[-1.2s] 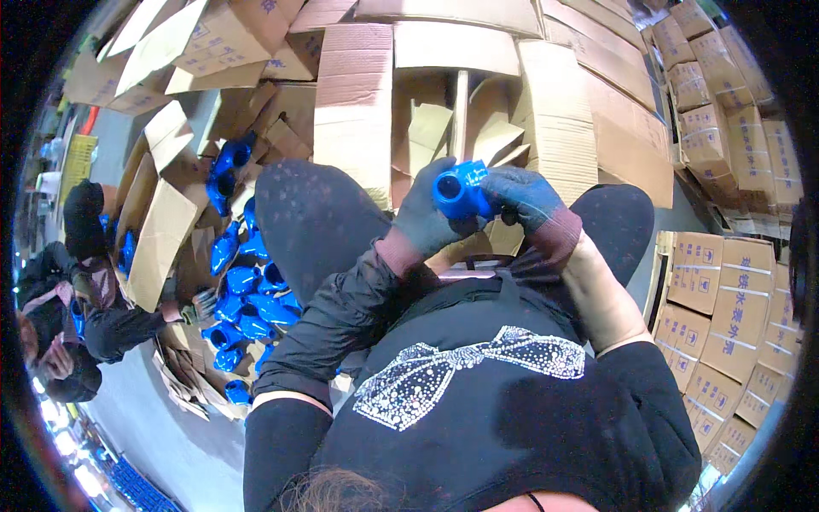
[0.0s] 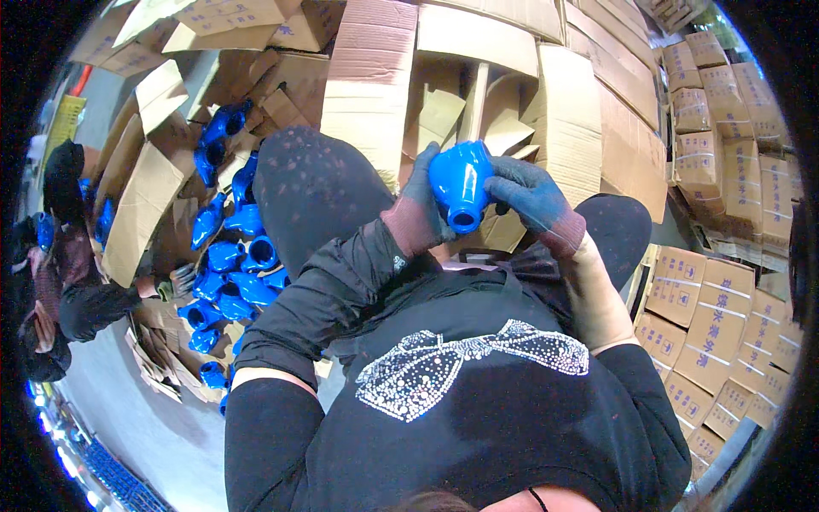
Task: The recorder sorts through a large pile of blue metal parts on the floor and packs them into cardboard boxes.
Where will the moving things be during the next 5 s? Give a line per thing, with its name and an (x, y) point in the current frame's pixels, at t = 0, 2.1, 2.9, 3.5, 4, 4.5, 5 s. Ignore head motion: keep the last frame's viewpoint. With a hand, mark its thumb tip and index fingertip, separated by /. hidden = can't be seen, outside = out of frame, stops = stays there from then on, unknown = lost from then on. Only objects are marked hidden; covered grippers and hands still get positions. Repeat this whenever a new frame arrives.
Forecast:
blue metal valve housing: (461, 183) (270, 125) stops
blue metal valve housing: hidden hidden hidden (513, 129) (502, 148) (493, 149) (495, 148)
left hand: (432, 143)/(480, 164) (218, 70)/(229, 54) (391, 36)/(410, 37) (505, 115)/(500, 97) (504, 115)/(512, 127) (493, 108)/(502, 125) (493, 114)/(502, 126)
right hand: (487, 182)/(474, 172) (502, 88)/(499, 81) (499, 64)/(505, 52) (529, 152)/(526, 120) (524, 167)/(516, 144) (517, 175)/(510, 148) (518, 174)/(509, 146)

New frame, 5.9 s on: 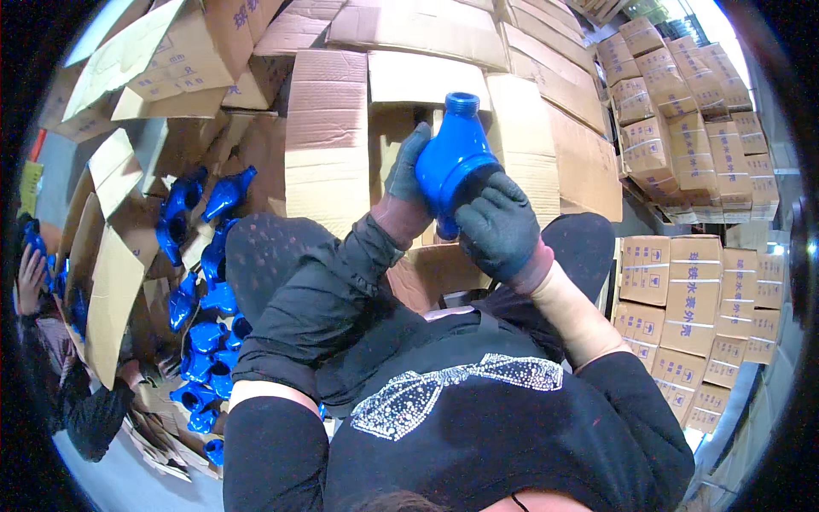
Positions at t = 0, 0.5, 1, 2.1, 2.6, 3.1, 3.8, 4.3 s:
blue metal valve housing: (457, 164) (344, 104) (174, 242) (185, 250) stops
blue metal valve housing: hidden hidden hidden (403, 96) (408, 139) (418, 187) (438, 226) (423, 217)
left hand: (416, 121)/(465, 133) (264, 96)/(339, 64) (169, 230)/(163, 219) (191, 260)/(196, 258) (237, 253)/(235, 246) (432, 242)/(379, 155) (460, 257)/(424, 199) (453, 242)/(420, 199)
right hand: (464, 232)/(466, 220) (463, 185)/(441, 147) (413, 202)/(394, 179) (409, 102)/(425, 102) (413, 147)/(414, 140) (441, 179)/(421, 178) (463, 225)/(451, 226) (454, 222)/(436, 218)

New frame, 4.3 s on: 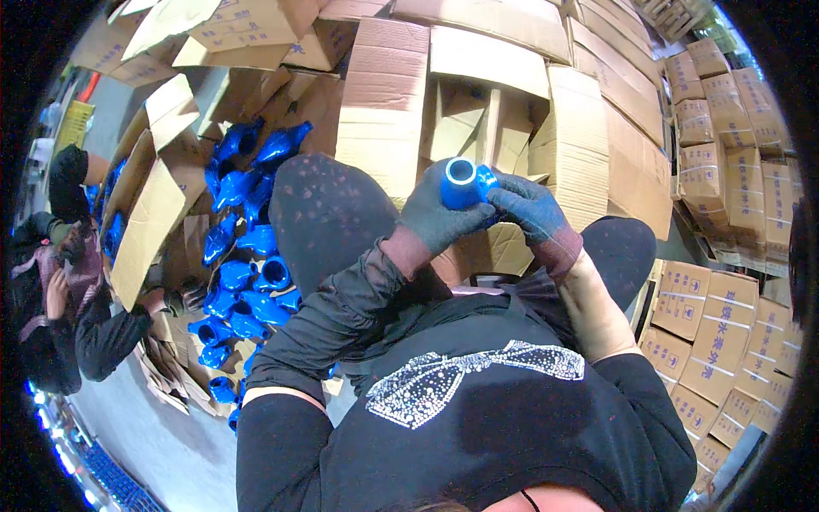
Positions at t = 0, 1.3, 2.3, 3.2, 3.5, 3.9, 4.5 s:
blue metal valve housing: (466, 184) (461, 191) (409, 161) (266, 141) (317, 139) stops
left hand: (491, 213)/(466, 168) (434, 159)/(473, 182) (390, 187)/(379, 145) (278, 147)/(255, 140) (344, 137)/(334, 116) (322, 98)/(320, 78) (456, 150)/(416, 136)
right hand: (495, 192)/(479, 187) (482, 191)/(475, 184) (473, 195)/(471, 165) (439, 235)/(437, 216) (439, 239)/(439, 219) (432, 234)/(432, 218) (505, 173)/(512, 181)

